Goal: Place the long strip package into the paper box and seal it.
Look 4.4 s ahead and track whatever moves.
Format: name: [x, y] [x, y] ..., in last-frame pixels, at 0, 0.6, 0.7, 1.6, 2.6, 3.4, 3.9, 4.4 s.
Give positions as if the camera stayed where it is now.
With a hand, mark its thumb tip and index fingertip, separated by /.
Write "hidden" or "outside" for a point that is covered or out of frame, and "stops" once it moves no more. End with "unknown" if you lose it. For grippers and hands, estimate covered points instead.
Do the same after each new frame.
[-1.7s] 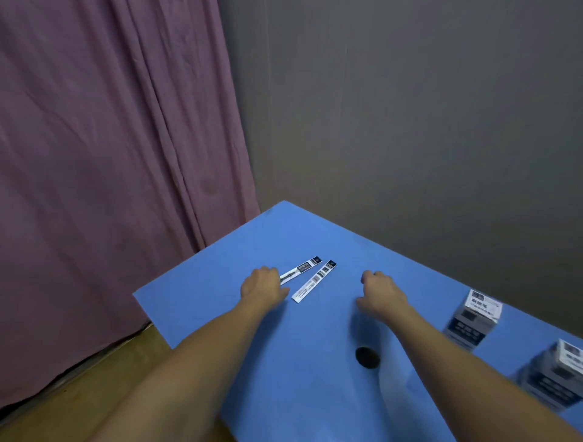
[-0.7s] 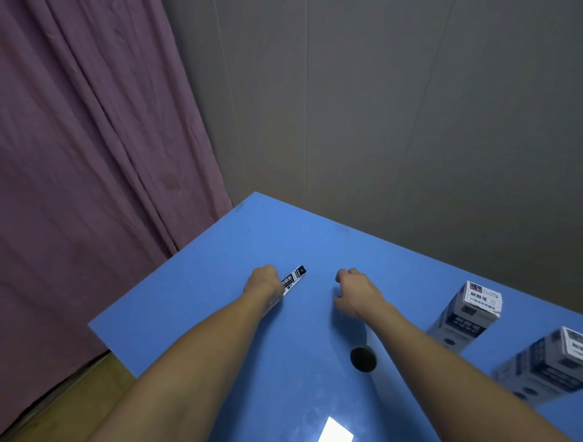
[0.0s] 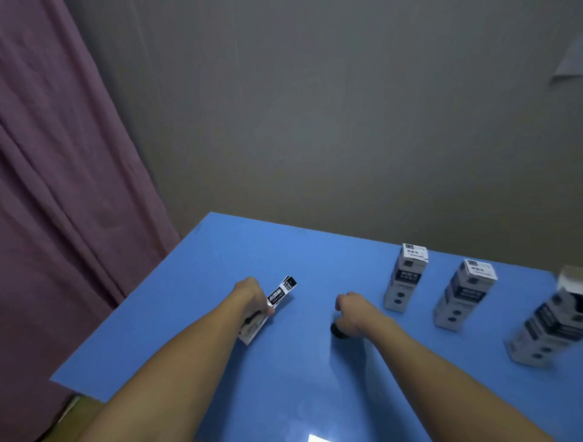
long strip packages: [268, 308] [359, 358] [380, 364] [526, 431] [503, 345] outside outside outside
white and black paper box with flap lid: [549, 324] [549, 324] [549, 324] [549, 324] [547, 329] outside stops
left hand: [277, 313]/[258, 303] [365, 364]/[355, 358] [387, 372]/[376, 361] [538, 438]/[519, 428] [506, 359]/[489, 354] outside outside outside
right hand: [342, 315]/[341, 307] [468, 427]/[484, 411] outside/[521, 438] outside [544, 336]/[548, 314] outside outside [582, 307]/outside

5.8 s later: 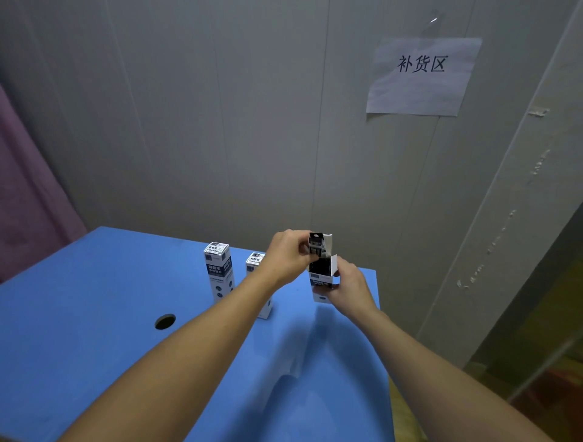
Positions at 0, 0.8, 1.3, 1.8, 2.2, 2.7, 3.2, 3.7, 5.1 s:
white and black paper box with flap lid: [322, 278] [322, 278] [319, 282] [321, 284] [320, 286] [329, 268] [327, 273] [329, 278] [330, 290]
left hand: [315, 255]/[317, 251] [320, 249]/[317, 247] [317, 255]/[316, 256] [313, 254]/[313, 257] [318, 253]/[317, 255] [323, 274]/[327, 225] [326, 277]/[331, 227] [327, 283]/[340, 235] [327, 288]/[323, 239]
right hand: [315, 290]/[322, 271] [315, 289]/[320, 270] [311, 290]/[316, 268] [314, 293]/[319, 273] [314, 292]/[323, 277] [321, 270]/[327, 252] [353, 251]/[330, 254] [346, 243]/[340, 246] [336, 260]/[334, 247]

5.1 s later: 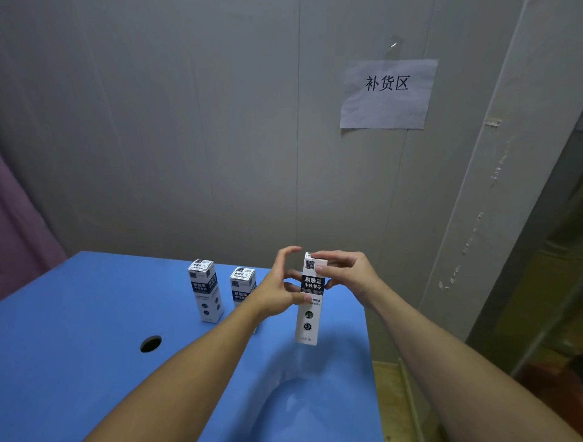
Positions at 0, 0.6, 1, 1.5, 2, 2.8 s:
white and black paper box with flap lid: [312, 299] [311, 299] [304, 306] [295, 305] [296, 305] [268, 300]
white and black paper box: [206, 291] [206, 291] [206, 291] [206, 291] [202, 288] [227, 293]
left hand: [309, 297]/[303, 250] [312, 306]/[299, 259] [232, 319]/[231, 320] [160, 335]/[157, 340] [193, 314]/[197, 283] [224, 310]/[227, 293]
right hand: [316, 269]/[313, 257] [313, 306]/[314, 278] [308, 313]/[308, 290] [297, 324]/[301, 302] [293, 323]/[303, 304] [266, 317]/[267, 298]

